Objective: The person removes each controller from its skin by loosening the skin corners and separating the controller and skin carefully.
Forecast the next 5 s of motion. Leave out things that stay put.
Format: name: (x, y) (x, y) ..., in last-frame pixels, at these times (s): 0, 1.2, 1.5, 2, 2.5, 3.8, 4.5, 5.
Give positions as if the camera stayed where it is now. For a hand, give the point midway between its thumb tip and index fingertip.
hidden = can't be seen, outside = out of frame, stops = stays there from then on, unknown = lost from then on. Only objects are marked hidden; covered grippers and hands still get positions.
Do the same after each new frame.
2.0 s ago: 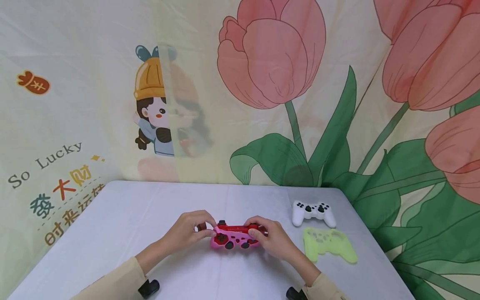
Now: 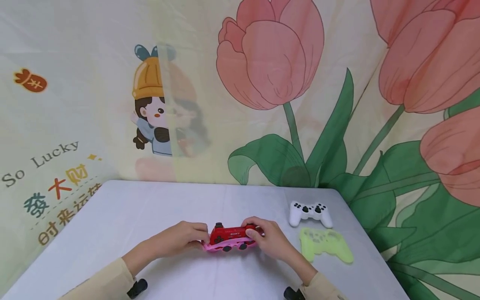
red game controller: (231, 234) (234, 229) (235, 224) (232, 221) (233, 225) (231, 231) stops
pink silicone controller skin: (231, 243) (234, 238) (234, 235) (232, 230) (232, 234) (230, 241) stops
left hand: (203, 251) (212, 240) (212, 234) (211, 228) (212, 231) (210, 238) (213, 238) (214, 241)
right hand: (242, 231) (251, 231) (252, 232) (252, 230) (252, 234) (243, 239) stops

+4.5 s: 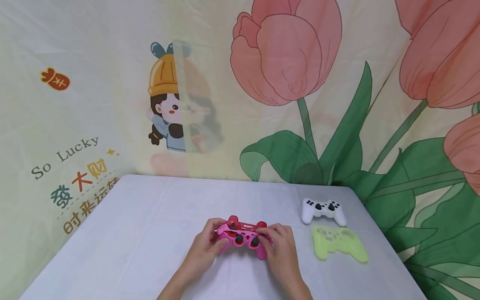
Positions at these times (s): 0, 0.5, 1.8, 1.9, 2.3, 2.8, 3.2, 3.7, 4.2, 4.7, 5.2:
pink silicone controller skin: (245, 238) (244, 240) (242, 241) (242, 242) (243, 241) (243, 241) (243, 240) (243, 239) (242, 238) (230, 238) (230, 238)
right hand: (255, 236) (255, 238) (255, 251) (255, 250) (255, 252) (254, 249) (255, 244) (254, 241) (249, 238) (238, 237) (239, 238)

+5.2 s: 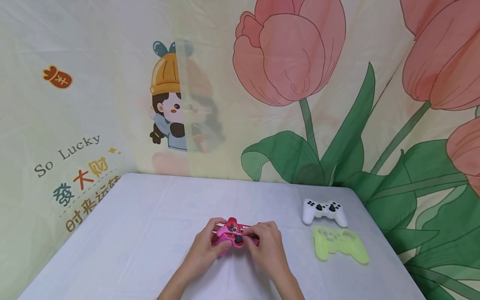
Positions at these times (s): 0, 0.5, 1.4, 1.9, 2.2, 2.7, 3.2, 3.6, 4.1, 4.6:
pink silicone controller skin: (231, 238) (231, 239) (233, 241) (234, 244) (234, 243) (235, 243) (242, 244) (244, 244) (244, 238) (244, 233)
right hand: (240, 238) (242, 237) (241, 246) (239, 253) (239, 250) (238, 246) (255, 239) (261, 242) (258, 236) (261, 232)

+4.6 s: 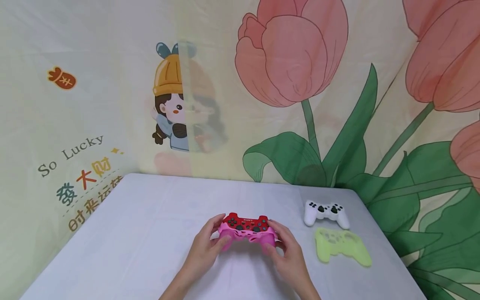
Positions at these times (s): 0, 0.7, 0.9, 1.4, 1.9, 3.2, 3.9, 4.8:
left hand: (227, 228) (227, 233) (228, 234) (228, 239) (227, 242) (225, 234) (226, 235) (226, 248)
right hand: (263, 233) (262, 234) (262, 237) (264, 244) (264, 245) (266, 233) (267, 240) (265, 250)

